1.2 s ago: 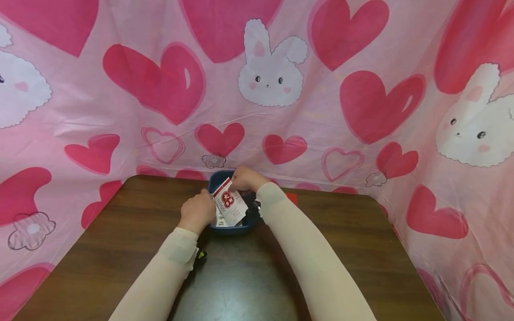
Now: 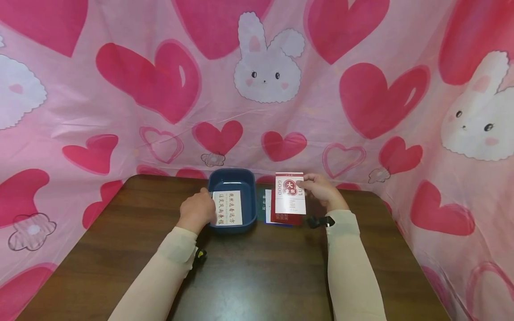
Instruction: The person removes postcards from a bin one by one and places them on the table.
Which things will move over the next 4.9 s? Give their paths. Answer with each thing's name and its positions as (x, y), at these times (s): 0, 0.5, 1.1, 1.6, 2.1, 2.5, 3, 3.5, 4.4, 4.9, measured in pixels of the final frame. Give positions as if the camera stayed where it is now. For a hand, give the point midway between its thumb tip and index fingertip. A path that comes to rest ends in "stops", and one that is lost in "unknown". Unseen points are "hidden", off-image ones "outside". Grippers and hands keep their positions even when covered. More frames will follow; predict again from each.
white postcard with red flower emblem: (290, 193) (290, 199) (286, 207) (286, 208) (282, 207) (276, 210) stops
right hand: (299, 185) (299, 191) (297, 202) (298, 204) (295, 197) (274, 189) (236, 177) (225, 194) (230, 198) (229, 187)

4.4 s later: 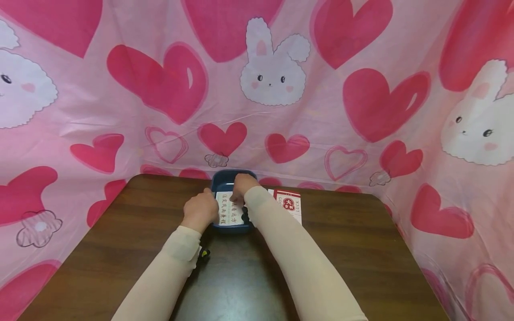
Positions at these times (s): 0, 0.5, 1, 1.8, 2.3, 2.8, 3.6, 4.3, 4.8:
cream postcard with orange calligraphy: (230, 209) (231, 203) (246, 189) (291, 195) (295, 205) (291, 208) stops
right hand: (233, 198) (233, 187) (249, 175) (299, 186) (303, 198) (302, 203) (303, 201) (294, 192) (258, 185)

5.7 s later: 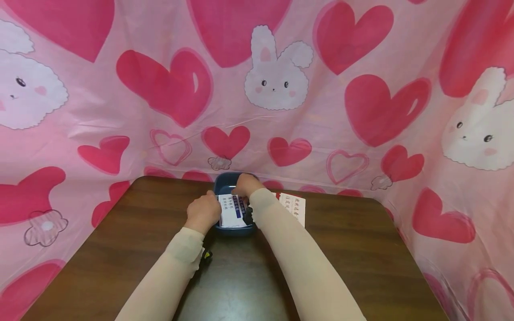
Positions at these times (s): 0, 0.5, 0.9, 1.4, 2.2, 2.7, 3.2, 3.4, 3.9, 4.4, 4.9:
white postcard with two blue text bars: (234, 211) (233, 212) (232, 207) (231, 199) (287, 191) (303, 206) (299, 210) stops
right hand: (235, 194) (233, 200) (235, 194) (237, 184) (295, 177) (308, 193) (304, 200) (303, 200) (304, 198) (305, 196) (298, 190)

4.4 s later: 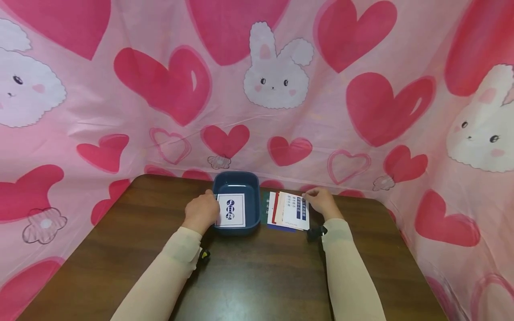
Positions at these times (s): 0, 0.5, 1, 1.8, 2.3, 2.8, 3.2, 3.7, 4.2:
white postcard with blue circles and border: (231, 210) (231, 210) (231, 210) (231, 210) (228, 211) (232, 205) (244, 194) (275, 190) (301, 197)
right hand: (306, 196) (299, 190) (262, 182) (233, 197) (233, 198) (233, 189) (247, 179) (281, 175) (307, 184)

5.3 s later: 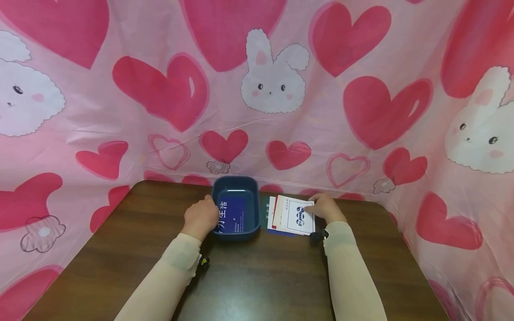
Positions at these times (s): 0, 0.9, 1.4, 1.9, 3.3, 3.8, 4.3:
right hand: (308, 208) (307, 205) (299, 200) (275, 193) (234, 204) (237, 205) (237, 195)

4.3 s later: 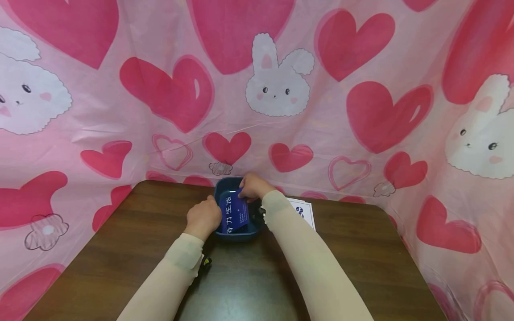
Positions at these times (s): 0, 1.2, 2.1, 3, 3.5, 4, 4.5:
blue postcard with large white characters: (235, 212) (290, 204) (305, 218) stops
right hand: (239, 196) (298, 190) (311, 205) (312, 209) (300, 200) (253, 194) (235, 201)

